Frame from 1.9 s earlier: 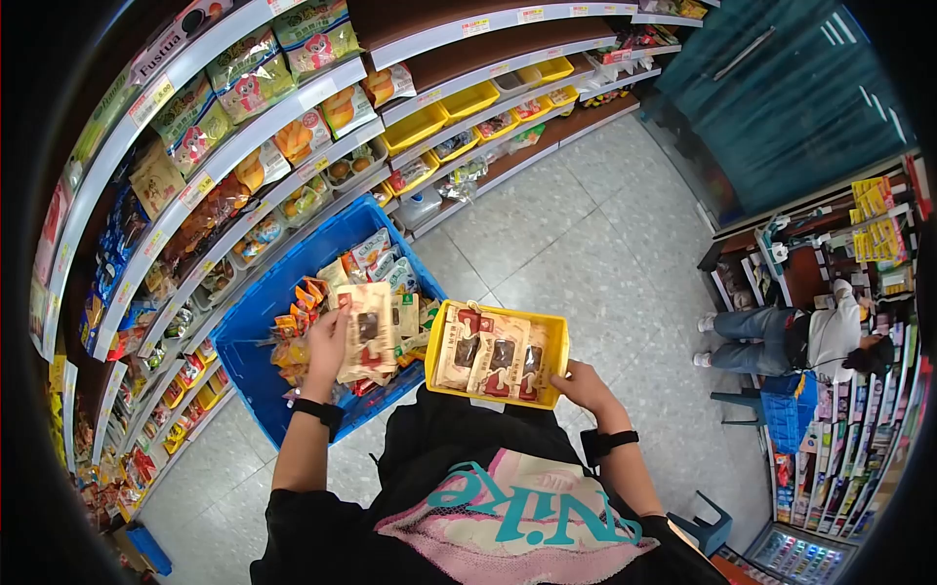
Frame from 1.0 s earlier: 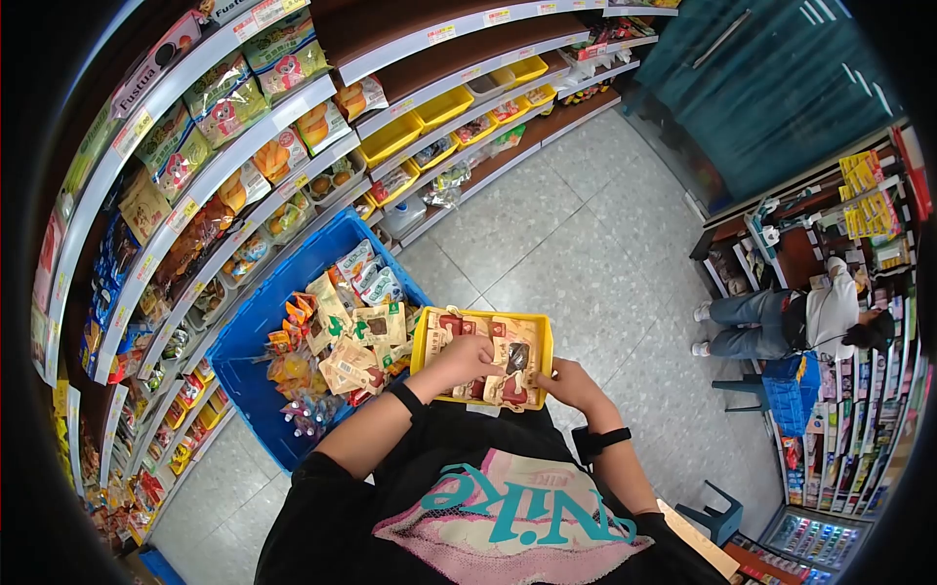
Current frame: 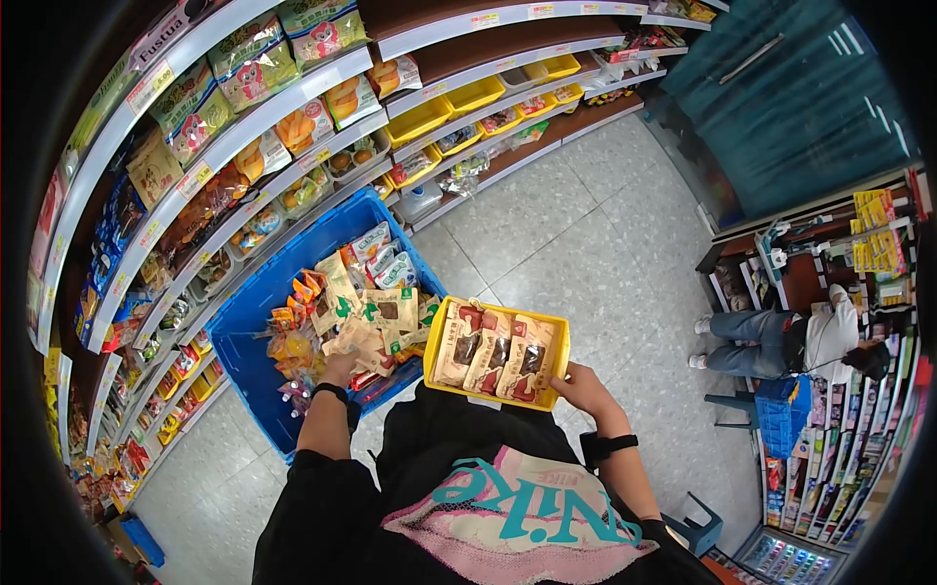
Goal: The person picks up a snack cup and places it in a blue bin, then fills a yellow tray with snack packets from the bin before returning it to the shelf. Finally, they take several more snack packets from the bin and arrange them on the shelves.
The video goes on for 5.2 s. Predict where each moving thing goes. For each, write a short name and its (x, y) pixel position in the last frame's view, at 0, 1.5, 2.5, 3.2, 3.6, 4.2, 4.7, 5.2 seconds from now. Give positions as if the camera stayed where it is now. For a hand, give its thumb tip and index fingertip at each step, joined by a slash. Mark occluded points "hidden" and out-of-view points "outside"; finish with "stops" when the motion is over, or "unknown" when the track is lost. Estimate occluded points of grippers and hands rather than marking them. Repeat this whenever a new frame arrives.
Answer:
yellow plastic tray: (496, 354) (499, 352) (501, 356) (500, 354) (499, 353) (499, 353) (550, 326) (633, 309)
beige and red snack packet: (356, 345) (465, 344) (468, 346) (468, 345) (468, 344) (471, 330) (538, 293) (644, 281)
bunch of beige and red snack packets: hidden (354, 350) (354, 350) (340, 346) (389, 325) (521, 354) (617, 328) (703, 314)
left hand: (361, 352)/(352, 353) (459, 355)/(439, 338) (363, 371)/(344, 334) (332, 353)/(332, 354) (376, 332)/(374, 335) (490, 370)/(471, 366) (555, 369)/(586, 325) (644, 342)/(673, 292)
right hand: (550, 379)/(555, 373) (551, 377)/(555, 370) (551, 382)/(557, 379) (552, 382)/(556, 377) (551, 380)/(555, 373) (551, 377)/(553, 373) (600, 348)/(593, 339) (667, 335)/(662, 327)

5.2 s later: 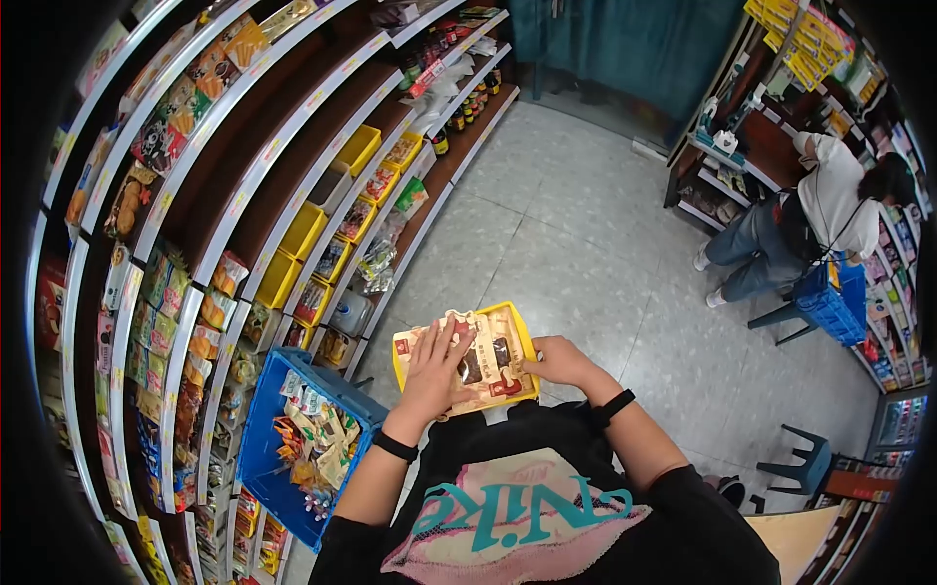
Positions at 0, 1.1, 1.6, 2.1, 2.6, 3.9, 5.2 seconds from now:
yellow plastic tray: (466, 361) (423, 203) (431, 139) (420, 122) (400, 118) (402, 122) (397, 112)
beige and red snack packet: (413, 351) (391, 193) (402, 136) hidden hidden hidden hidden
bunch of beige and red snack packets: (480, 358) (398, 151) (424, 127) (410, 108) (392, 103) hidden hidden
left hand: (475, 397)/(474, 334) (401, 198)/(398, 174) (351, 237)/(346, 229) (353, 213)/(347, 212) (360, 226)/(354, 231) (361, 245)/(355, 253) (370, 278)/(365, 285)
right hand: (523, 368)/(528, 355) (459, 203)/(471, 208) (453, 144)/(462, 152) (429, 123)/(436, 131) (392, 117)/(396, 127) (396, 123)/(398, 133) (386, 125)/(382, 117)

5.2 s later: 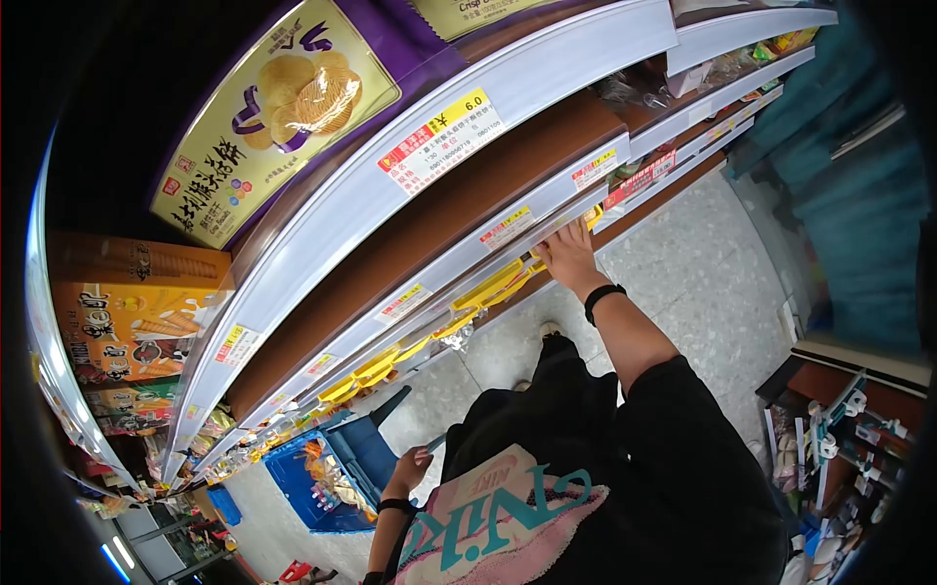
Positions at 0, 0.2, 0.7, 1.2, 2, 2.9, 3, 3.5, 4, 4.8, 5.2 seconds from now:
yellow plastic tray: (488, 285) (488, 285) (488, 285) (493, 287) (527, 403) (418, 520) (404, 526) (393, 541) (392, 543) (393, 539) (382, 533)
beige and green snack packet: hidden hidden hidden hidden hidden (355, 490) (355, 490) (355, 490) (357, 492) (360, 497) (327, 508)
left hand: (431, 457)/(425, 449) (437, 456)/(430, 448) (435, 453)/(430, 445) (414, 469)/(411, 461) (397, 451)/(397, 443) (355, 506)/(355, 500) (360, 507)/(358, 500) (358, 497)/(353, 480) (366, 504)/(356, 482) (370, 511)/(357, 487) (330, 511)/(319, 502)
right hand: (538, 250)/(540, 222) (540, 252)/(542, 225) (530, 290)/(529, 274) (484, 284)/(491, 288) (553, 442)/(559, 433) (458, 537)/(462, 525) (441, 542)/(447, 530) (419, 555)/(430, 545) (419, 562)/(430, 553) (423, 554)/(434, 544) (414, 542)/(422, 531)

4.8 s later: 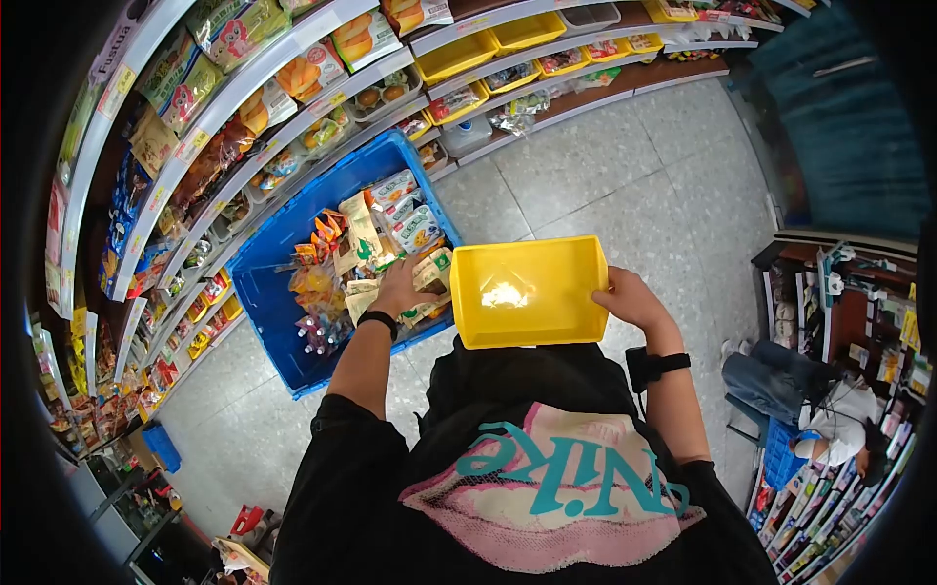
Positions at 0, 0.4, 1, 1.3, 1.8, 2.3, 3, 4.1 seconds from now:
yellow plastic tray: (529, 292) (514, 276) (494, 273) (498, 274) (497, 272) (498, 273) (491, 279) (484, 285)
beige and green snack packet: (422, 272) (378, 273) (513, 273) (524, 277) (518, 268) (530, 273) (527, 275) (517, 283)
left hand: (434, 299)/(413, 260) (383, 279)/(359, 270) (516, 271)/(504, 269) (510, 269)/(510, 271) (507, 270)/(503, 257) (531, 267)/(525, 260) (487, 261)/(479, 247) (339, 252)/(338, 254)
right hand: (597, 294)/(599, 282) (579, 274)/(578, 264) (558, 280)/(556, 270) (558, 282)/(555, 271) (559, 280)/(555, 271) (558, 281)/(555, 272) (557, 285)/(554, 277) (543, 291)/(557, 291)

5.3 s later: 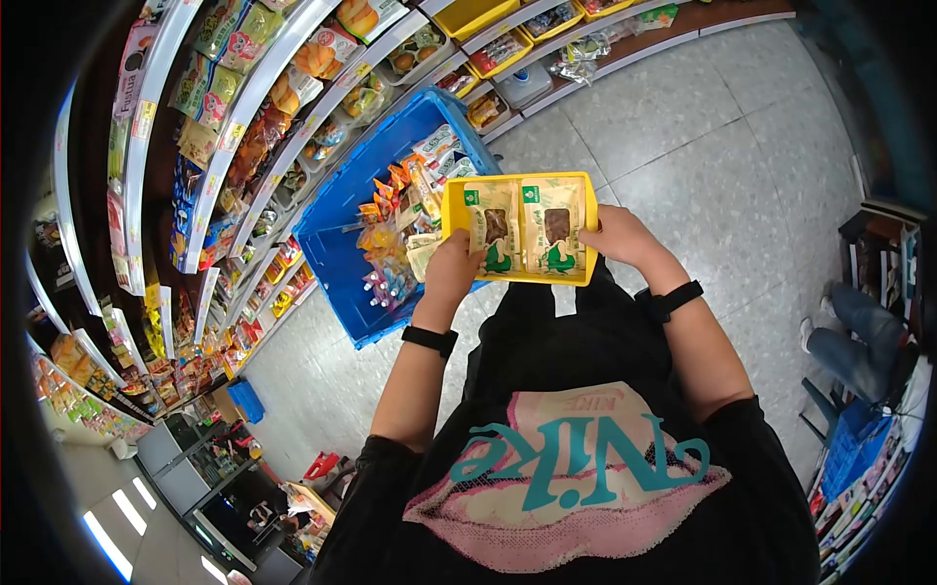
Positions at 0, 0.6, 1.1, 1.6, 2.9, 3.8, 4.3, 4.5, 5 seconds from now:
yellow plastic tray: (520, 228) (518, 232) (528, 237) (514, 231) (492, 227) stops
beige and green snack packet: (553, 225) (551, 229) (556, 237) (544, 231) (527, 226) stops
beige and green snack packet: (493, 228) (483, 229) (493, 233) (478, 230) (446, 207) hidden hidden hidden hidden
bunch of beige and green snack packets: (425, 256) (425, 256) (447, 253) (432, 254) (475, 235) (447, 220) (441, 218) (432, 228) (457, 240)
left hand: (486, 252)/(470, 242) (416, 226)/(411, 220) (440, 268)/(434, 230) (428, 269)/(413, 250) (483, 246)/(450, 213) (457, 233)/(447, 218) (436, 229)/(423, 214) (421, 239)/(420, 220) (447, 245)/(458, 248)
right hand: (582, 236)/(588, 227) (576, 236)/(587, 227) (575, 244)/(592, 242) (565, 238)/(581, 233) (549, 237)/(564, 230) stops

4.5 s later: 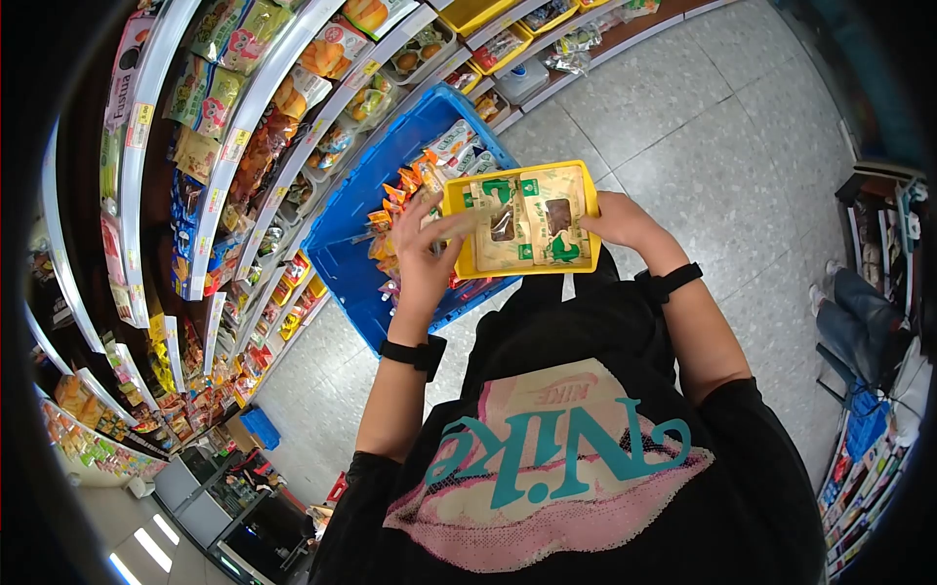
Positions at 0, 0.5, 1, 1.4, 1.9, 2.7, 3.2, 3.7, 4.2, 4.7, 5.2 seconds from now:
yellow plastic tray: (523, 219) (524, 221) (521, 219) (520, 221) (519, 225) (531, 225) (530, 223) (524, 220) (620, 206) (686, 201) (718, 125)
beige and green snack packet: (556, 216) (556, 217) (556, 217) (555, 217) (553, 217) (561, 221) (561, 218) (567, 216) (665, 209) (723, 212) (752, 136)
bunch of beige and green snack packets: (468, 222) (493, 233) (486, 227) (484, 226) (482, 225) (503, 227) (500, 226) (479, 213) (570, 195) (642, 177) (677, 95)
beige and green snack packet: (419, 211) (419, 211) (419, 211) (419, 211) (419, 211) (418, 211) (377, 238) (505, 233) (638, 208) (698, 198) (731, 107)
left hand: (458, 235)/(456, 215) (483, 240)/(496, 242) (501, 281)/(501, 228) (497, 274)/(489, 216) (490, 260)/(472, 202) (438, 248)/(426, 228) (368, 244)/(367, 240) (495, 281)/(496, 284) (628, 264)/(628, 239) (693, 241)/(725, 192) (730, 151)/(742, 103)
right hand: (581, 224)/(591, 215) (582, 223)/(593, 214) (582, 222)/(593, 214) (581, 224)/(596, 218) (578, 221)/(595, 216) (583, 223)/(601, 219) (583, 222)/(604, 219) (589, 220)/(598, 210) (691, 220)/(689, 207) (746, 230)/(746, 225) (777, 148)/(777, 152)

